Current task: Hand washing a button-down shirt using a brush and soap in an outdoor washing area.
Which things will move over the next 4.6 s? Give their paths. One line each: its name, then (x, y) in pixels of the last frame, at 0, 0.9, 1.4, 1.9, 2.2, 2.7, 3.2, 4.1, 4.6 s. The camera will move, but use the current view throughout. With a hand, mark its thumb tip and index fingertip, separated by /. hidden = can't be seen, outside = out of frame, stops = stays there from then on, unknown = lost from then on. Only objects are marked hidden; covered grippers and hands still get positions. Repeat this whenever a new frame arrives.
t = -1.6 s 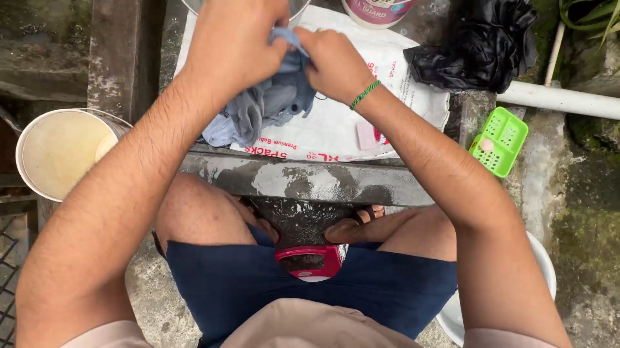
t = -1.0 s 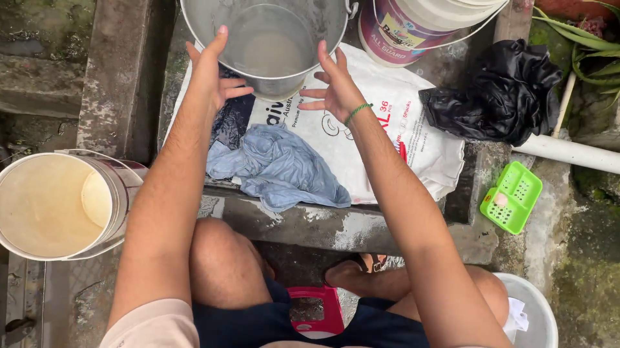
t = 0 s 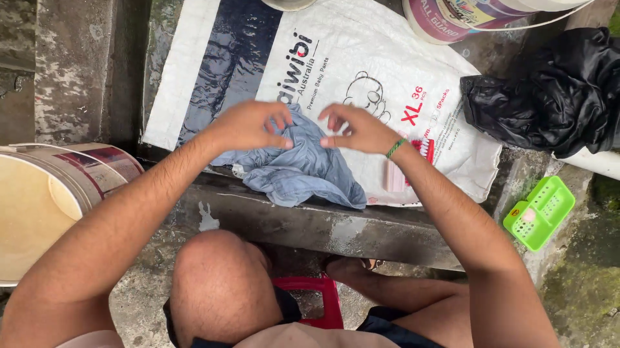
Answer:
light blue button-down shirt: (298, 164) (305, 32) (327, 70) (342, 94) (299, 92) (296, 98) (292, 105) (293, 89) (297, 96)
pink soap bar: (394, 177) (394, 177) (394, 177) (394, 177) (394, 177) (375, 167) (379, 132) (306, 163) (323, 164)
right hand: (327, 130)/(328, 106) (546, 15)/outside unknown

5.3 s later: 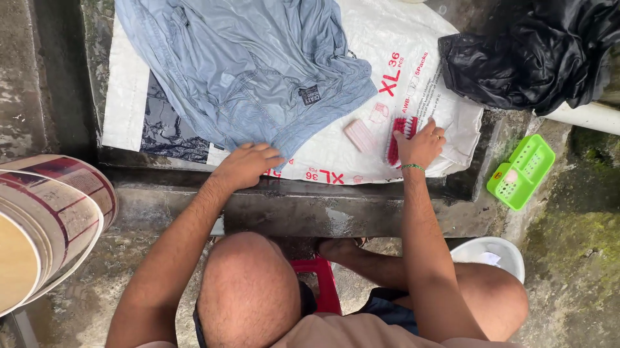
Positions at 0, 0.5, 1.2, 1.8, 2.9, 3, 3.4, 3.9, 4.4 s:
light blue button-down shirt: (247, 68) (252, 72) (258, 71) (256, 80) (254, 63) (253, 65) (251, 71) (254, 52) (256, 53)
red scrub brush: (400, 138) (332, 121) (276, 144) (364, 93) (300, 144) (356, 106) (345, 122) (352, 98) (354, 102)
left hand: (258, 165)/(284, 154) (270, 161)/(255, 140) (259, 155)/(250, 123) (268, 171)/(248, 124) (268, 172)/(252, 125) (272, 171)/(254, 129) (273, 174)/(255, 133) (271, 166)/(255, 124) (272, 165)/(256, 124)
right hand: (395, 131)/(429, 112) (330, 131)/(341, 118) (258, 156)/(257, 122) (319, 114)/(340, 96) (290, 155)/(301, 135) (325, 135)/(336, 113) (318, 140)/(329, 113) (323, 122)/(337, 102) (323, 133)/(337, 111)

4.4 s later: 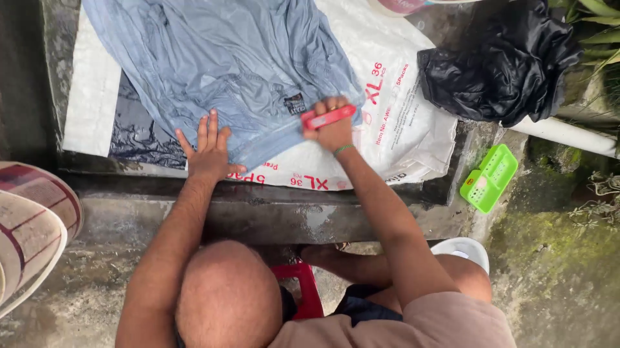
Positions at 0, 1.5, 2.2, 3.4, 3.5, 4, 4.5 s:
light blue button-down shirt: (228, 68) (221, 82) (225, 57) (230, 79) (232, 77) (224, 79) (237, 98)
red scrub brush: (328, 117) (340, 111) (354, 97) (349, 104) (360, 107) (387, 137) (388, 141)
left hand: (249, 180)/(230, 139) (249, 180)/(229, 142) (247, 175)/(228, 137) (242, 184)/(233, 147) (244, 181)/(235, 145) (243, 163)/(247, 151) (313, 137)/(297, 135)
right hand: (299, 147)/(312, 125) (306, 118)/(326, 102) (314, 129)/(327, 107) (316, 112)/(338, 96) (329, 114)/(351, 105) (373, 129)/(397, 119) (373, 132)/(399, 121)

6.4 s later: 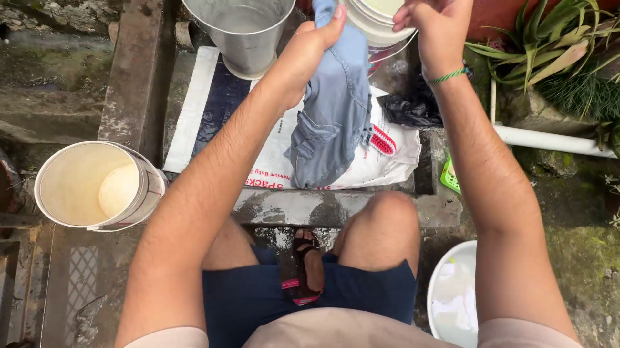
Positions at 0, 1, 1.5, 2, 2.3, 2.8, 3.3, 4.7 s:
light blue button-down shirt: (331, 106) (279, 78) (366, 53) (278, 91) (283, 113) (283, 116) (267, 107) (275, 112)
left hand: (347, 19)/(353, 36) (149, 23)/(189, 4) (351, 18)/(299, 26) (242, 108)/(224, 98) (247, 143)/(238, 139) (242, 151)/(236, 148) (253, 130)/(249, 116) (223, 141)/(229, 135)
right hand: (403, 23)/(395, 13) (343, 78)/(332, 60) unknown

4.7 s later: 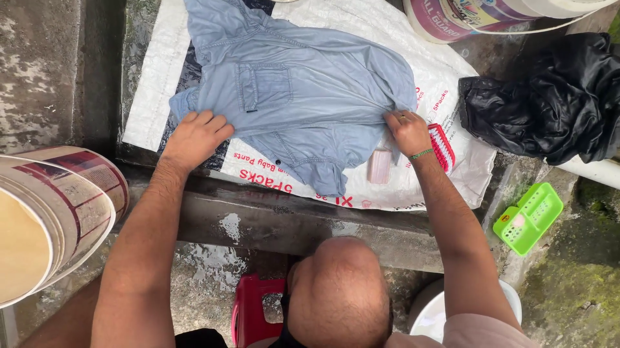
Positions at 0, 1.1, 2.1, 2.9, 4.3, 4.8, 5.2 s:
light blue button-down shirt: (300, 97) (304, 94) (300, 112) (298, 110) (287, 100) (301, 96) (297, 89)
pink soap bar: (380, 166) (257, 111) (284, 128) (349, 109) (353, 40) (245, 1) (207, 20)
left hand: (213, 133)/(224, 127) (228, 161)/(204, 95) (225, 167)/(201, 105) (228, 163)/(201, 103) (223, 163)/(198, 100) (226, 161)/(206, 98) (227, 147)/(194, 92)
right hand: (390, 129)/(388, 120) (250, 119)/(256, 100) (290, 118)/(295, 104) (350, 111)/(364, 98) (328, 43)/(341, 28) (220, 13)/outside (192, 23)/outside

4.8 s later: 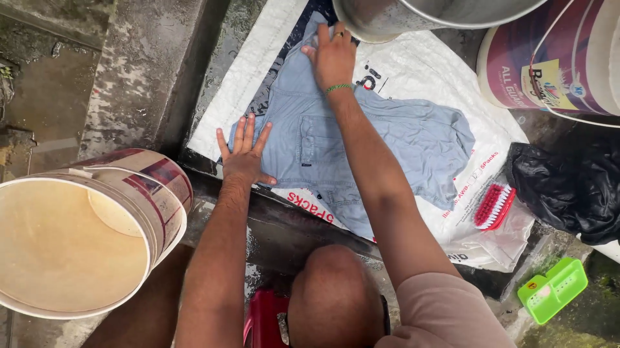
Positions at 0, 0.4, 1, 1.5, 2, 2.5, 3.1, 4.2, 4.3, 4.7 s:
light blue button-down shirt: (363, 140) (362, 133) (366, 130) (356, 139) (350, 133) (349, 134) (349, 139) (352, 146) (359, 141) (354, 138)
pink soap bar: (327, 37) (285, 46) (285, 124) (409, 124) (479, 177) (505, 166) (471, 128) (449, 128) (348, 119) (466, 163)
left hand: (275, 186)/(269, 122) (278, 173)/(260, 116) (264, 185)/(240, 121) (261, 188)/(235, 121) (259, 181)/(231, 115) (258, 179)/(224, 115) (258, 183)/(226, 120) (259, 188)/(232, 122) (258, 190)/(232, 124) (259, 182)/(231, 117)
right hand: (305, 47)/(323, 32) (276, 51)/(290, 29) (285, 136)/(277, 120) (380, 132)/(392, 119) (452, 168)/(469, 160) (484, 154)/(499, 149) (455, 122)/(474, 118) (440, 123)/(457, 118) (352, 127)/(367, 108) (437, 156)/(452, 146)

